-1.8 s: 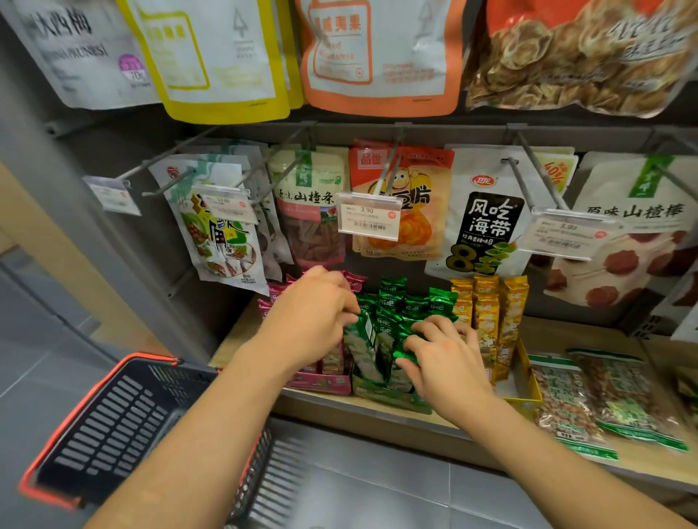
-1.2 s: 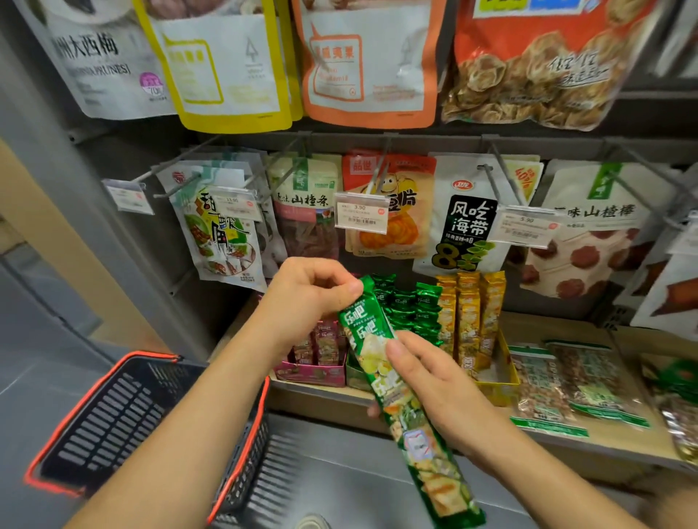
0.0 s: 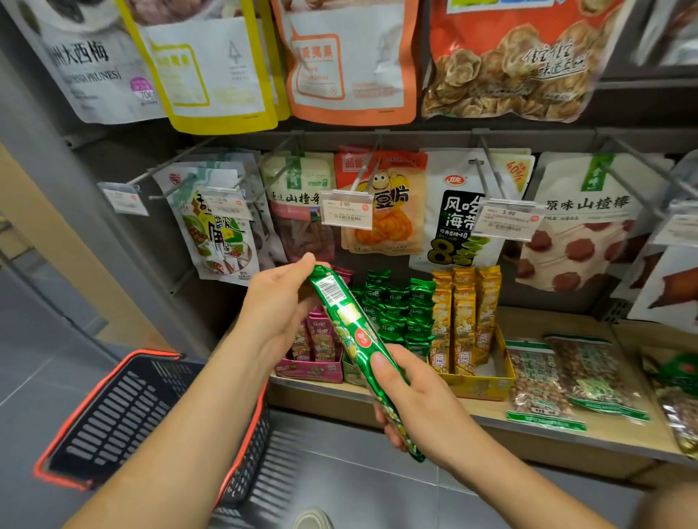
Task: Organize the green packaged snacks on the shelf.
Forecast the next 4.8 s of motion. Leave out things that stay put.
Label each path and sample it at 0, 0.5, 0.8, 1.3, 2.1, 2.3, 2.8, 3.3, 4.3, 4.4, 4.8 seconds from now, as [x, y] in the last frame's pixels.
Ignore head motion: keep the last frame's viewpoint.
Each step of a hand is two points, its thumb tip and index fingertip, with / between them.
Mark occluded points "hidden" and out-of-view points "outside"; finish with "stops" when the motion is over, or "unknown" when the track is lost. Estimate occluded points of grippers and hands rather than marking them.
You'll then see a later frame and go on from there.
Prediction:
long green snack packet: [365, 351] [383, 340] [383, 359] [455, 327] [401, 309] [403, 318] [389, 320] [391, 329] [358, 327] [354, 330] [337, 334]
left hand: [315, 255]/[333, 268] [381, 296]/[380, 297] [402, 338]/[399, 328] [409, 383]/[402, 365] [321, 277]/[336, 289] [326, 289]/[343, 288] [302, 291]/[329, 283] [321, 332]/[350, 305] [307, 263]/[317, 262] [305, 267]/[314, 266] [307, 281]/[321, 275]
right hand: [371, 353]/[357, 355] [400, 335]/[380, 357] [401, 324]/[395, 301] [513, 270]/[499, 283] [454, 330]/[453, 304] [469, 305]/[469, 313] [448, 324]/[429, 312] [448, 329]/[432, 304] [384, 355]/[370, 339] [385, 358]/[373, 336] [368, 377]/[365, 349]

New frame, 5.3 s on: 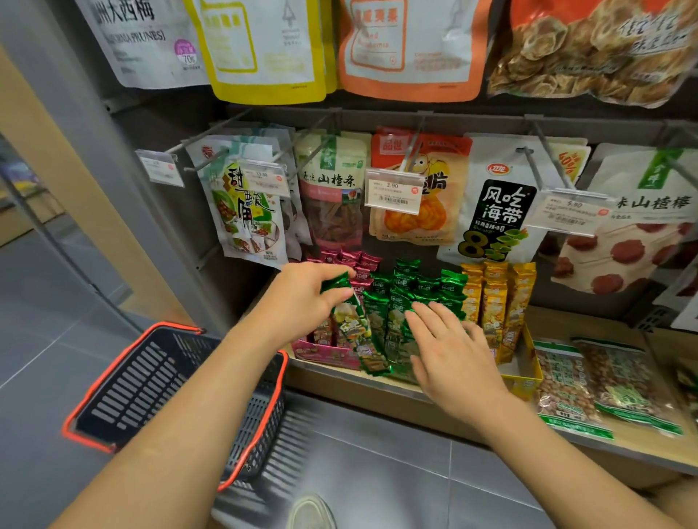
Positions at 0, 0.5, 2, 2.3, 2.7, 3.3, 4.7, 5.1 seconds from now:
long green snack packet: [356, 327] [386, 335] hidden hidden hidden hidden hidden hidden
long green snack packet: hidden hidden [489, 336] [460, 408] [470, 395] [502, 420] [423, 319] [434, 303]
left hand: [349, 287]/[354, 269] [378, 323]/[397, 300] [380, 304]/[396, 298] [456, 302]/[472, 312] [445, 300]/[461, 309] [448, 314]/[456, 310] [364, 245]/[375, 253] [458, 315]/[454, 308]
right hand: [409, 349]/[405, 307] [417, 351]/[414, 322] [528, 258]/[523, 247] [465, 323]/[473, 298] [456, 322]/[453, 300] [431, 346]/[426, 353] [452, 339]/[427, 353] [446, 327]/[445, 352]

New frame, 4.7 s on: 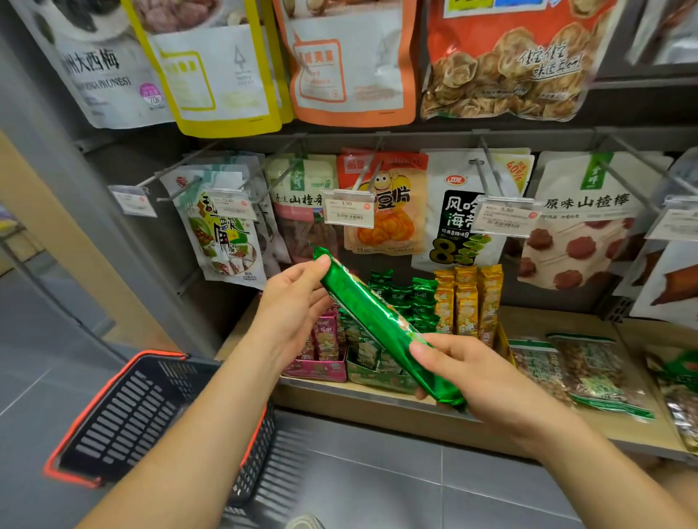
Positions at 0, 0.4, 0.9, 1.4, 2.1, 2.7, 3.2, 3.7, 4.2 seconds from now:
long green snack packet: [384, 325] [396, 310] [366, 304] [358, 325] [378, 325] [435, 316] [449, 313] [443, 296] [434, 274]
left hand: [328, 259]/[338, 266] [418, 319]/[416, 313] [353, 271]/[356, 276] [336, 273]/[343, 287] [339, 266]/[331, 265] [410, 346]/[419, 307] [404, 339]/[420, 311] [360, 327]/[365, 298] [345, 317]/[363, 295]
right hand: [406, 340]/[388, 357] [406, 330]/[409, 355] [394, 353]/[394, 369] [379, 410]/[404, 380] [450, 373]/[425, 365] [449, 294]/[470, 260] [503, 269]/[499, 272] [502, 264]/[504, 256] [465, 269]/[468, 239]

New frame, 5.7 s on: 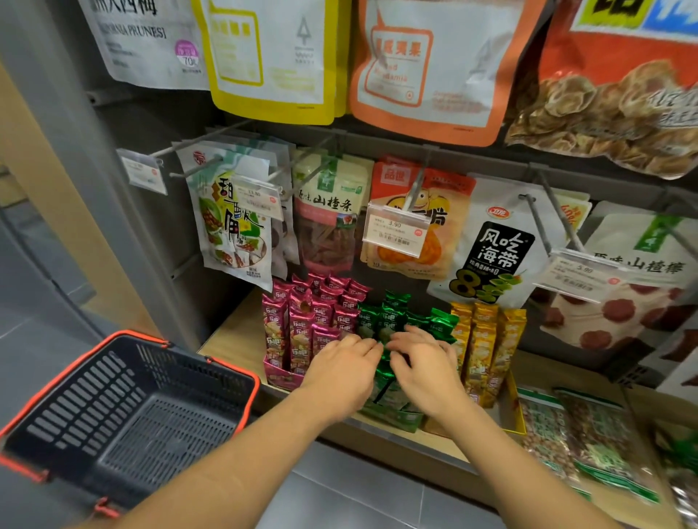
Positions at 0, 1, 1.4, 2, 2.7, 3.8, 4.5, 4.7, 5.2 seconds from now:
long green snack packet: hidden [418, 305] [485, 412] [485, 459] [502, 454] [396, 372] [416, 369] [414, 398] [455, 439]
left hand: [372, 369]/[383, 331] [387, 383]/[382, 336] [424, 345]/[445, 350] [472, 404]/[472, 342] [442, 350]/[462, 332] [365, 294]/[359, 306] [431, 354]/[424, 352] [432, 370]/[426, 358] [509, 436]/[462, 413]
right hand: [392, 347]/[382, 340] [448, 286]/[444, 274] [542, 331]/[532, 324] [485, 361]/[427, 411] [485, 375]/[472, 418] [410, 432]/[417, 376] [410, 431]/[441, 358] [441, 396]/[420, 385] [501, 360]/[483, 352]

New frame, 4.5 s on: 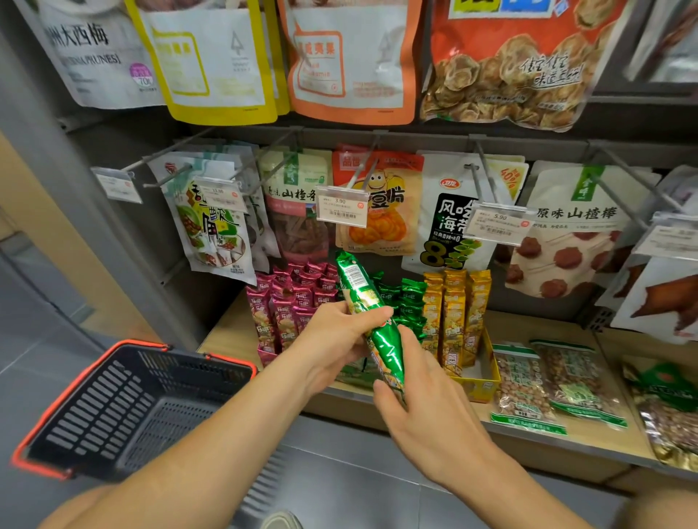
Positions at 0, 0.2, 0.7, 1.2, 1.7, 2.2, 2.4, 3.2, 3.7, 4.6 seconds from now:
long green snack packet: [377, 325] [378, 350] [412, 376] [455, 330] [398, 318] [402, 318] [389, 327] [369, 332] [389, 345] [395, 337]
left hand: [391, 312]/[387, 312] [393, 325]/[389, 317] [451, 363]/[422, 358] [417, 373]/[404, 367] [353, 291]/[344, 286] [340, 292]/[345, 279] [322, 272]/[334, 263] [325, 269]/[334, 282] [358, 338]/[357, 319] [360, 358]/[371, 321]
right hand: [373, 373]/[395, 311] [392, 338]/[382, 338] [441, 303]/[431, 302] [499, 282]/[493, 291] [462, 322]/[451, 325] [473, 321]/[464, 308] [435, 331]/[425, 337] [398, 362]/[394, 330] [414, 357]/[412, 333] [418, 352]/[413, 311]

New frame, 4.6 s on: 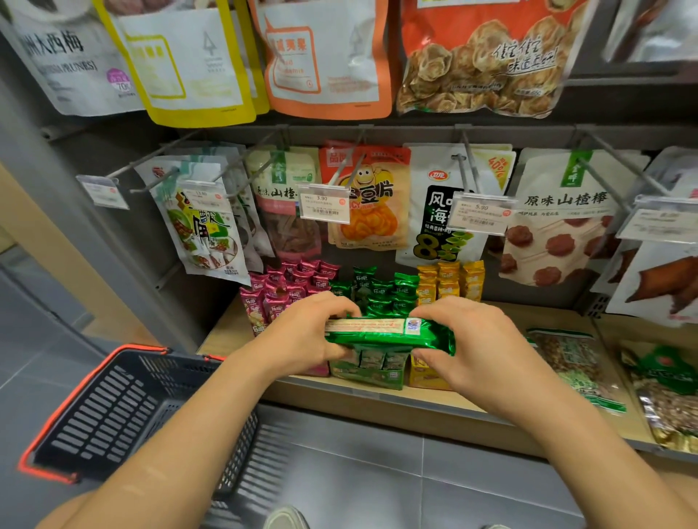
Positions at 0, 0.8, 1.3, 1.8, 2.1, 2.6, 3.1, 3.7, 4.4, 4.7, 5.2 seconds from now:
long green snack packet: [384, 332] [400, 310] [403, 293] [369, 277] [361, 268] [365, 283] hidden hidden hidden hidden hidden
pair of long green snack packets: hidden hidden hidden hidden hidden hidden hidden [331, 308] [349, 340] [345, 345] [357, 359]
left hand: [351, 354]/[361, 316] [341, 299]/[339, 319] [348, 322]/[361, 284] [336, 320]/[342, 287] [337, 327]/[349, 293] [329, 326]/[349, 299] [327, 317]/[343, 304] [318, 286]/[344, 263] [304, 239]/[279, 276] [298, 239]/[320, 254] [308, 252]/[318, 255]
right hand: [405, 346]/[399, 305] [459, 288]/[434, 270] [429, 295]/[434, 256] [413, 298]/[388, 250] [367, 263]/[369, 228] [370, 271]/[361, 246] [345, 296]/[357, 303] [339, 327]/[353, 297] [336, 322]/[320, 330] [335, 336]/[329, 342] [350, 343]/[335, 351]

